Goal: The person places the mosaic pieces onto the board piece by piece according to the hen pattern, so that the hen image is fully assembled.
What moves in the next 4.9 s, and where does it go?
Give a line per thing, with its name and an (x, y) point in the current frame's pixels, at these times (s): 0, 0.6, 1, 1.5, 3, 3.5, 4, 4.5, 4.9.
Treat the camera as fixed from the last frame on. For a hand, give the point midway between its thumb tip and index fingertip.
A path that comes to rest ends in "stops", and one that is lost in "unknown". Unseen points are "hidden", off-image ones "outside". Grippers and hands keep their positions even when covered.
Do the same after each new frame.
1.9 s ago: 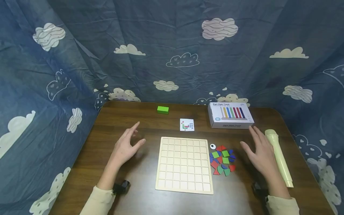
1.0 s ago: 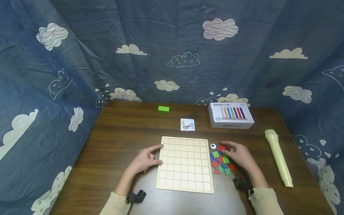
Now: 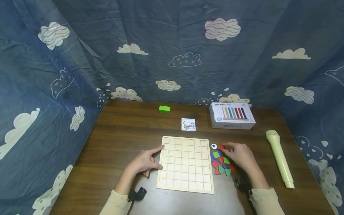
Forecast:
red quarter-circle tile: (221, 148) (190, 138) (175, 144) stops
white eye tile: (214, 146) (214, 146) (214, 146) (214, 146) (214, 146) (214, 146) (215, 145) (188, 143) (174, 149)
right hand: (226, 147) (196, 139) (180, 143) (178, 146) (217, 139) (219, 146) (219, 145) (193, 143) (179, 149)

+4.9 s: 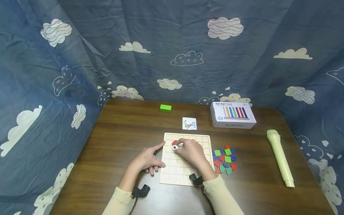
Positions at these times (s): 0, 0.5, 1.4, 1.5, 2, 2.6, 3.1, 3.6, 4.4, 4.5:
right hand: (180, 147) (178, 148) (179, 148) (179, 148) (178, 148) (182, 145) (238, 143) (235, 145) (232, 144) (232, 144)

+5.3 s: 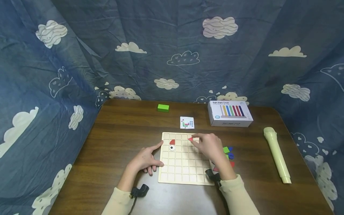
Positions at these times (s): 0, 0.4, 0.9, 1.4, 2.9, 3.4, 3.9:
red triangle tile: (191, 139) (167, 147) stops
light green square tile: (226, 150) (226, 150) (226, 150) (226, 150) (225, 149) (225, 149) (218, 142)
right hand: (197, 139) (172, 146) (171, 147) (172, 146) (230, 149) (230, 149) (223, 143)

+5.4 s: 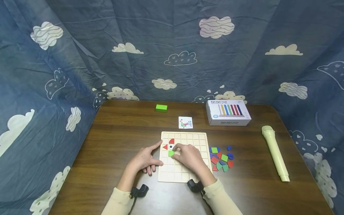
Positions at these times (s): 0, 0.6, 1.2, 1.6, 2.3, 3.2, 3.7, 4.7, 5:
light green square tile: (214, 150) (214, 150) (214, 148) (214, 146) (172, 158) stops
right hand: (177, 153) (218, 145) (220, 148) (220, 147) (179, 158) (177, 158) (176, 160) (228, 169) (230, 166)

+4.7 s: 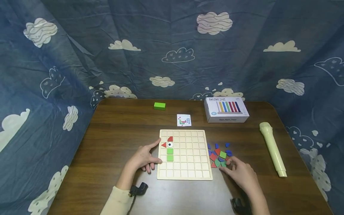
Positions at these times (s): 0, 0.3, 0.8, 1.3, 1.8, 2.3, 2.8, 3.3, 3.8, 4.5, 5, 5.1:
teal quarter-circle tile: (224, 164) (224, 163) (225, 161) (225, 164) (224, 166) (206, 157) (171, 163) stops
right hand: (227, 166) (229, 163) (229, 160) (228, 163) (227, 164) (210, 157) (176, 164) (175, 163) (175, 163) (177, 162) (229, 149) (231, 152)

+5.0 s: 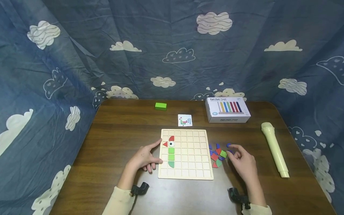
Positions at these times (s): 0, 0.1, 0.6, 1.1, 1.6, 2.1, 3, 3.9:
light green square tile: (223, 154) (223, 154) (225, 154) (225, 153) (225, 153) (224, 154) (213, 147) (178, 163)
right hand: (230, 149) (232, 152) (232, 154) (231, 155) (232, 154) (228, 153) (219, 147) (184, 163)

